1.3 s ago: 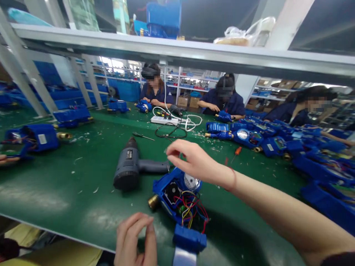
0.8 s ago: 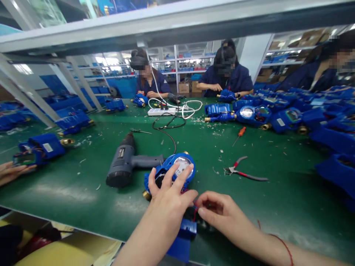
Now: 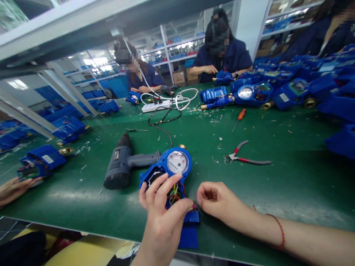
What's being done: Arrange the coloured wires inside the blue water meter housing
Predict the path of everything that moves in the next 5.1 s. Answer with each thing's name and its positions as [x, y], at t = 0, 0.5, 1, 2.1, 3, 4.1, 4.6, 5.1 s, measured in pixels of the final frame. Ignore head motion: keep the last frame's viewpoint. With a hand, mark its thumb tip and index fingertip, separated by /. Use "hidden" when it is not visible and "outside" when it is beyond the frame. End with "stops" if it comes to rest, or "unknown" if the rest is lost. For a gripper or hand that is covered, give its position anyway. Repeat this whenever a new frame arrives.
coloured wires: [179, 197] [175, 195] [173, 197] [172, 187] [171, 190] [173, 190] [173, 189] [170, 192]
blue battery holder: [189, 221] [189, 221] [188, 222] [189, 222] [180, 223] stops
left hand: [181, 200]/[191, 204] [174, 210]/[184, 208] [177, 216]/[187, 216] [179, 203]/[187, 197] [173, 204]/[180, 205] [171, 203]/[180, 203] [171, 204]/[178, 205] [169, 208]/[175, 210]
right hand: [201, 201]/[200, 204] [194, 208]/[191, 213] [198, 195]/[200, 204] [192, 207]/[193, 210] [217, 169]/[225, 180] [195, 191]/[195, 199] [192, 197]/[188, 195] [184, 197]/[177, 202]

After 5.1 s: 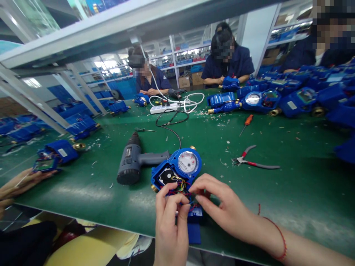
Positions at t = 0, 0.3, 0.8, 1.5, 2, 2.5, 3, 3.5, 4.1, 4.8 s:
blue battery holder: [194, 216] [194, 216] [194, 216] [194, 216] [194, 216] [194, 216] [201, 223] [199, 223] [197, 228] [203, 232]
left hand: [181, 202]/[187, 204] [177, 199]/[182, 204] [170, 198]/[175, 206] [175, 197]/[181, 204] [171, 200]/[166, 198] [193, 204]/[197, 198] [190, 196]/[191, 202] [188, 192]/[185, 200] [188, 197]/[186, 202] [197, 209]/[192, 200]
right hand: [198, 193]/[191, 196] [184, 201]/[183, 206] [198, 183]/[197, 187] [187, 185]/[191, 194] [197, 201]/[197, 203] [195, 204]/[198, 210] [200, 196]/[205, 203] [197, 198]/[195, 205] [195, 208]/[198, 211] [201, 204]/[202, 210]

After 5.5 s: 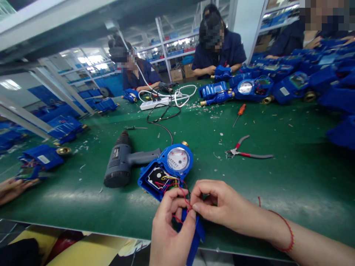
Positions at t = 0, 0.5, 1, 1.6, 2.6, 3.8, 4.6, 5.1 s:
blue battery holder: [197, 233] [198, 235] [199, 236] [201, 233] [198, 221] [193, 222] stops
left hand: [193, 205]/[185, 193] [194, 206]/[187, 193] [197, 206]/[188, 185] [200, 204]/[187, 184] [184, 213]/[186, 217] [186, 209]/[188, 204] [186, 197]/[187, 206] [186, 196]/[186, 206]
right hand: [193, 206]/[195, 211] [199, 206]/[198, 210] [215, 170]/[214, 178] [197, 203]/[200, 211] [199, 193]/[204, 202] [195, 201]/[198, 210] [205, 209]/[203, 214] [198, 202]/[198, 210]

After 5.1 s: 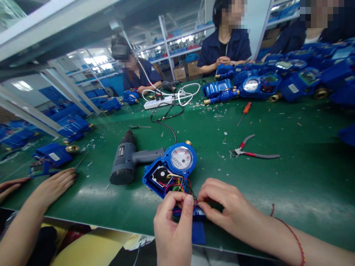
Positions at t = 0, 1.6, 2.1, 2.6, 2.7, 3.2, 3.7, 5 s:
right hand: [202, 201]/[201, 209] [197, 206]/[197, 209] [192, 209]/[196, 208] [193, 206]/[199, 209] [196, 195]/[202, 202] [196, 207]/[190, 217] [194, 206]/[194, 216] [198, 204]/[196, 207]

